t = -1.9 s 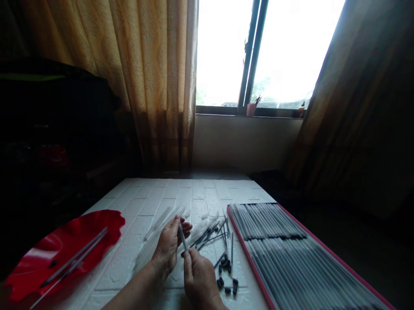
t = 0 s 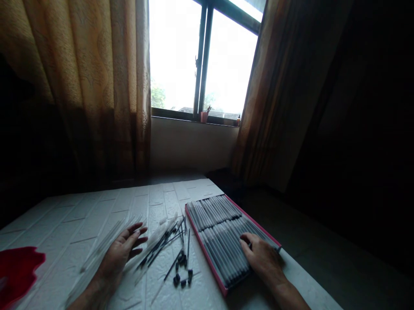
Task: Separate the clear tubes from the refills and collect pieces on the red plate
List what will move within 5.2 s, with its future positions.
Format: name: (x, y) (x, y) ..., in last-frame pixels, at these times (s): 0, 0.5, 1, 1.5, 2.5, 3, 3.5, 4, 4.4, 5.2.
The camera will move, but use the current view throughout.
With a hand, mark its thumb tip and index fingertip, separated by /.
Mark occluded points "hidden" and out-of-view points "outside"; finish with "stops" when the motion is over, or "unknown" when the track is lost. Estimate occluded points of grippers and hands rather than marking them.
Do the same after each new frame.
assembled clear pen with black refill: (260, 244) (273, 250) hidden hidden hidden hidden hidden hidden hidden hidden
clear pen tube: hidden hidden hidden hidden hidden (147, 238) (149, 241) (152, 247) (158, 244) (163, 249)
black ink refill: hidden hidden hidden hidden (193, 218) (189, 222) (174, 243) (181, 232) (176, 232) hidden
left hand: (143, 229)/(143, 224) (144, 229)/(141, 227) (153, 251)/(157, 246) (156, 255)/(157, 256) (136, 251)/(137, 256) (149, 233)/(139, 221) (148, 234)/(152, 226) (156, 247)/(159, 245) (161, 244)/(165, 246) (165, 251)/(169, 253)
right hand: (244, 240)/(240, 238) (231, 231)/(228, 228) (182, 239)/(177, 243) (179, 247)/(171, 240) (194, 218)/(194, 219) (193, 223)/(191, 224) (179, 245)/(175, 247) (184, 231)/(182, 233) (183, 229)/(181, 230) (188, 251)/(187, 258)

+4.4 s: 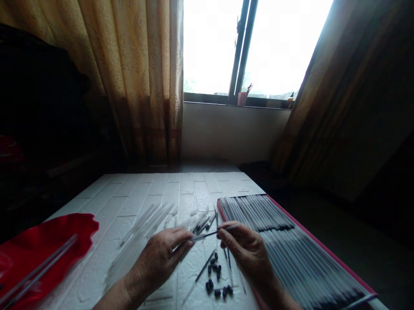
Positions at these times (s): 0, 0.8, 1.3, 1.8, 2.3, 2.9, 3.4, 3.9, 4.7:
clear pen tube: (189, 240) (194, 246) (195, 244) (198, 245) (199, 249) (199, 250) (202, 255) (199, 251) (199, 249)
small black end plug: hidden hidden (216, 232) (210, 241) (210, 245) stops
left hand: (192, 242)/(196, 243) (196, 249)/(199, 251) (195, 251)/(198, 248) (196, 253)/(200, 250) (197, 255)/(202, 251) (197, 256)/(201, 252) (198, 260)/(202, 257) (197, 257)/(201, 254) (196, 255)/(200, 252)
right hand: (219, 232)/(216, 232) (221, 253)/(220, 261) (214, 233)/(213, 233) (209, 241)/(211, 241) (211, 243)/(206, 245) (212, 246)/(208, 243) (211, 242)/(220, 261) (210, 247)/(212, 253) (211, 246)/(213, 252)

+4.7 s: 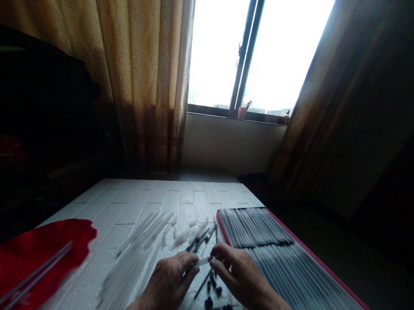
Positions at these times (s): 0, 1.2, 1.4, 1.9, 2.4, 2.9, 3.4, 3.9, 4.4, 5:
clear pen tube: (199, 263) (199, 265) (198, 266) (201, 268) (203, 257) (205, 243) (205, 244) (198, 246) stops
small translucent pen cap: hidden hidden hidden hidden hidden (177, 236) (177, 236) (171, 230) stops
left hand: (197, 269)/(200, 266) (195, 271)/(198, 268) (196, 270)/(199, 267) (197, 272)/(200, 271) (175, 239)/(182, 228) (173, 240)/(180, 235) (176, 239)/(180, 234) (175, 225)/(175, 225) (176, 227)/(175, 228) (177, 228)/(174, 228)
right hand: (212, 260)/(214, 266) (212, 258)/(213, 265) (213, 270)/(208, 266) (209, 265)/(208, 271) (219, 262)/(218, 270) (222, 253)/(217, 257) (221, 253)/(217, 259) (216, 256)/(213, 265) stops

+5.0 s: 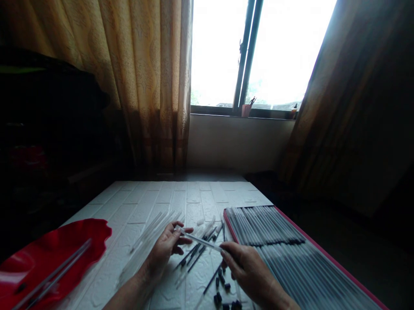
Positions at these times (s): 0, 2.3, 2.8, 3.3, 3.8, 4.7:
clear pen tube: (203, 242) (180, 259) (182, 251) (180, 261) (177, 267) (180, 252)
small translucent pen cap: (179, 230) (171, 238) (170, 228) hidden hidden (170, 225)
left hand: (183, 226)/(181, 227) (173, 224)/(171, 238) (167, 214)/(174, 225) (175, 221)/(168, 241) (178, 220)/(173, 240) (170, 216)/(170, 233)
right hand: (220, 252)/(218, 262) (183, 282)/(180, 298) (188, 271)/(183, 286) (185, 276)/(182, 299) (179, 288)/(176, 308) (187, 273)/(182, 294)

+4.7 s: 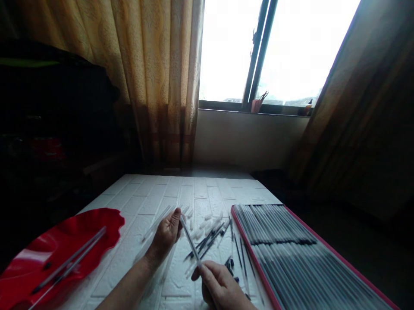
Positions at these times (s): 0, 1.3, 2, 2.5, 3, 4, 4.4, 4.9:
clear pen tube: (191, 244) (195, 238) (357, 297) hidden hidden hidden hidden hidden
left hand: (182, 209)/(181, 225) (181, 209)/(188, 211) (201, 230)/(199, 225) (198, 230)/(198, 225) (197, 230)/(196, 224) (165, 200)/(165, 197) (164, 202)/(166, 199) (177, 208)/(179, 207)
right hand: (199, 264)/(192, 282) (202, 257)/(201, 268) (346, 288)/(330, 278) (345, 299)/(327, 284) (345, 293)/(320, 279) (201, 240)/(196, 244) (177, 261)/(172, 256) (203, 230)/(201, 226)

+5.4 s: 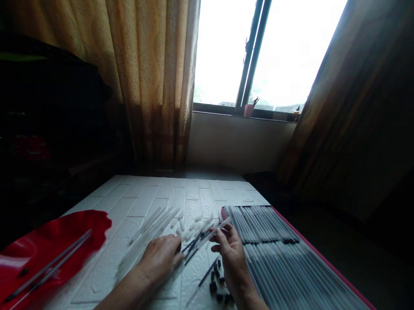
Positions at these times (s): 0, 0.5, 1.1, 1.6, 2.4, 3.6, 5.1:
clear pen tube: (217, 230) (220, 230) (211, 234) (189, 245) (187, 249) (179, 220) (180, 224)
black ink refill: (189, 245) (181, 233) (177, 218) (176, 214) (187, 225) hidden hidden
left hand: (181, 255)/(182, 256) (180, 244)/(177, 248) (187, 222)/(181, 224) (184, 218)/(180, 220) (191, 232)/(192, 233) (182, 219)/(185, 223) (185, 226)/(185, 225)
right hand: (216, 226)/(218, 223) (220, 226)/(223, 226) (214, 232)/(216, 236) (189, 252)/(184, 248) (188, 257)/(181, 252) (212, 244)/(205, 241) (201, 243)/(193, 237)

